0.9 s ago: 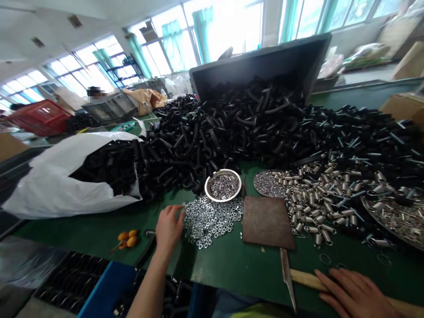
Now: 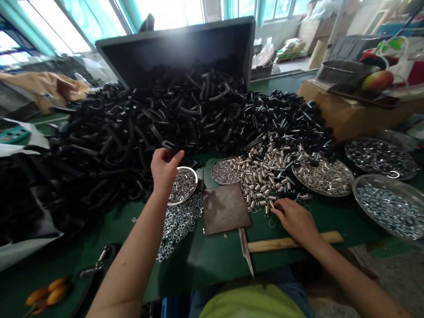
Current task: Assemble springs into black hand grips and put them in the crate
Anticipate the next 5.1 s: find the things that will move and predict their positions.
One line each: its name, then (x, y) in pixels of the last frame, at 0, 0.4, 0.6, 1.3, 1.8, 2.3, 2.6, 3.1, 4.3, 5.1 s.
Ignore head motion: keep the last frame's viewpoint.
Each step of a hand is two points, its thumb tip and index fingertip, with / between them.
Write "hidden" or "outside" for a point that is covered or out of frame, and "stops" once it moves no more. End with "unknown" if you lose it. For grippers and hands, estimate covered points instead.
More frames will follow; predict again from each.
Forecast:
black grip handle with slot: (169, 148) (153, 232) (181, 241) (196, 231) (193, 233) (201, 241) (211, 248) (220, 254) stops
steel coil spring: hidden (273, 200) (270, 199) (249, 217) (240, 228) (222, 234) (225, 230) (226, 233) (228, 225) (227, 222)
left hand: (180, 155)/(177, 154) (171, 228)/(169, 225) (182, 239)/(187, 236) (185, 232)/(193, 226) (188, 234)/(195, 226) (218, 243)/(215, 237) (219, 243)/(221, 240) (234, 246)/(230, 242) (222, 231)/(234, 239) (221, 228)/(234, 239)
right hand: (275, 208)/(274, 208) (274, 203)/(276, 201) (271, 201)/(272, 199) (248, 222)/(248, 211) (235, 234)/(236, 225) (218, 239)/(219, 232) (221, 235)/(221, 227) (224, 237)/(220, 231) (257, 214)/(253, 214) (260, 212)/(260, 213)

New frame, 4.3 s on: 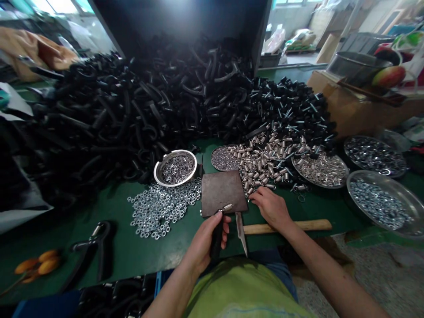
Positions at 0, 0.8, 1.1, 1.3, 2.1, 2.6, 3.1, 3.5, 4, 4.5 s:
black grip handle with slot: (217, 233) (219, 232) (221, 230) (224, 232) (214, 225) (217, 227) (209, 218) (208, 217) (205, 208) (219, 204)
steel coil spring: (227, 208) (226, 205) (227, 204) (230, 204) (215, 200) (208, 203) (202, 200) (198, 200) (205, 188) hidden
thin metal ring: hidden (256, 197) (234, 210) (230, 210) (214, 209) hidden hidden hidden hidden hidden
adjusting screw with black knob: hidden hidden hidden hidden (282, 177) (228, 213) (219, 211) (218, 212) (217, 205) hidden
left hand: (221, 212)/(231, 220) (220, 209)/(231, 220) (218, 205)/(233, 220) (224, 207)/(234, 224) (207, 201)/(224, 212) (212, 206)/(216, 213) (207, 207)/(211, 212) (205, 207)/(209, 213) (213, 207)/(200, 201) (225, 215)/(217, 198)
right hand: (255, 200)/(251, 200) (258, 198)/(258, 199) (242, 211)/(239, 213) (234, 220)/(226, 212) (283, 186)/(280, 182) (241, 214)/(233, 213) (218, 213)/(216, 206) (218, 211)/(214, 206) (218, 198)/(218, 206) (188, 167)/(190, 171)

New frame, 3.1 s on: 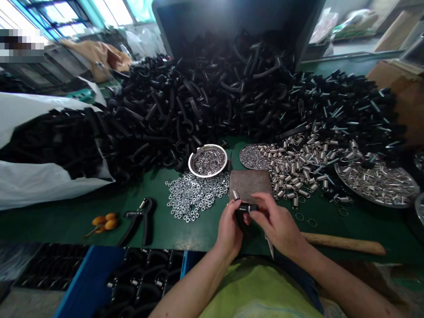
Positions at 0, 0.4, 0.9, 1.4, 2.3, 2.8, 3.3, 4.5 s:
black grip handle with slot: (241, 212) (241, 211) (237, 202) (248, 201) (247, 202) (248, 202) (249, 201) (235, 199)
steel coil spring: (235, 194) (232, 194) (238, 183) hidden hidden (254, 190) (254, 190) (240, 181)
small metal nut: hidden hidden hidden (220, 160) (247, 190) hidden hidden hidden
small metal rivet: hidden hidden hidden hidden hidden hidden (260, 154) (245, 189)
left hand: (240, 202)/(243, 207) (238, 201)/(241, 208) (247, 202)/(233, 195) (253, 213)/(247, 195) (253, 213)/(246, 195) (253, 214)/(247, 194) (257, 211)/(250, 190) (230, 182)/(236, 188)
right hand: (252, 209)/(249, 202) (252, 207)/(246, 202) (252, 195)/(250, 202) (221, 161)/(222, 165) (253, 189)/(247, 186) (256, 171)/(252, 171) (261, 156)/(260, 157) (249, 189)/(247, 192)

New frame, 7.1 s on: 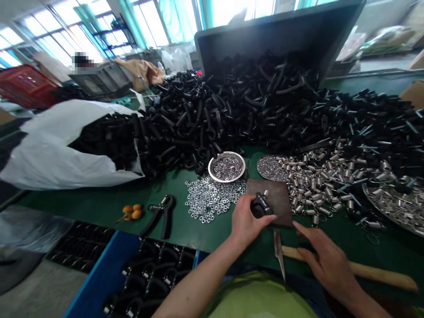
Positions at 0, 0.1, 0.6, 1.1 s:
black grip handle with slot: (260, 207) (269, 212) (280, 218) (281, 217)
black plastic grip handle: hidden hidden (182, 151) (163, 160)
left hand: (275, 218)/(259, 201) (280, 223)/(265, 205) (187, 154)/(186, 148) (160, 150)/(165, 153)
right hand: (297, 246)/(292, 225) (289, 230)/(286, 210) (277, 202)/(277, 204) (278, 200)/(278, 203)

